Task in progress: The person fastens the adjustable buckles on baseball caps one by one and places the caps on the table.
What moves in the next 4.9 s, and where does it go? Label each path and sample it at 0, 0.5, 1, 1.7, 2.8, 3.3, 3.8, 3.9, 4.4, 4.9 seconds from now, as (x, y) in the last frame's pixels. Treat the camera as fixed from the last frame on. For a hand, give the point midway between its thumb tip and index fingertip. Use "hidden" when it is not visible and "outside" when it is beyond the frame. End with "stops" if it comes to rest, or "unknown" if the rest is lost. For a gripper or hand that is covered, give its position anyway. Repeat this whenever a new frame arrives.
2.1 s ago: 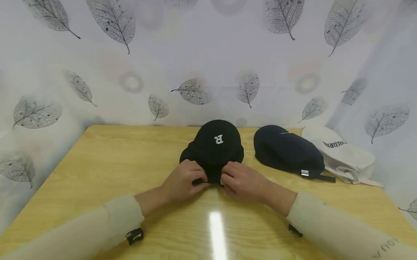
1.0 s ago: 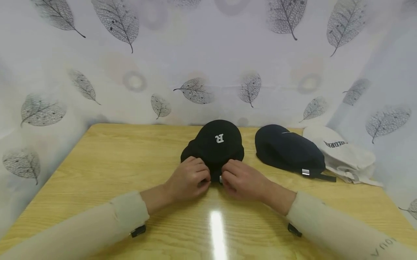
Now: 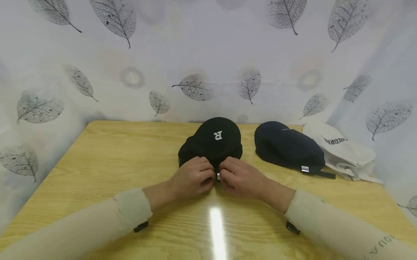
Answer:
right hand: (223, 180) (218, 181) (218, 180) (220, 182) (218, 179) (222, 175) (220, 174) (220, 175) (219, 175) (223, 171)

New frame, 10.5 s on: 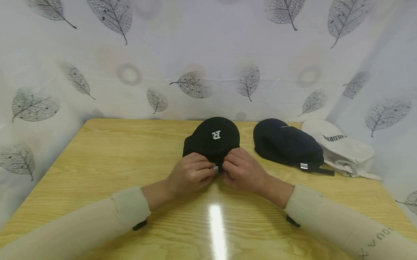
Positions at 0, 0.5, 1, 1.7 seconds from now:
left hand: (215, 173) (216, 173) (215, 173) (199, 171)
right hand: (227, 171) (216, 170) (216, 168) (220, 174)

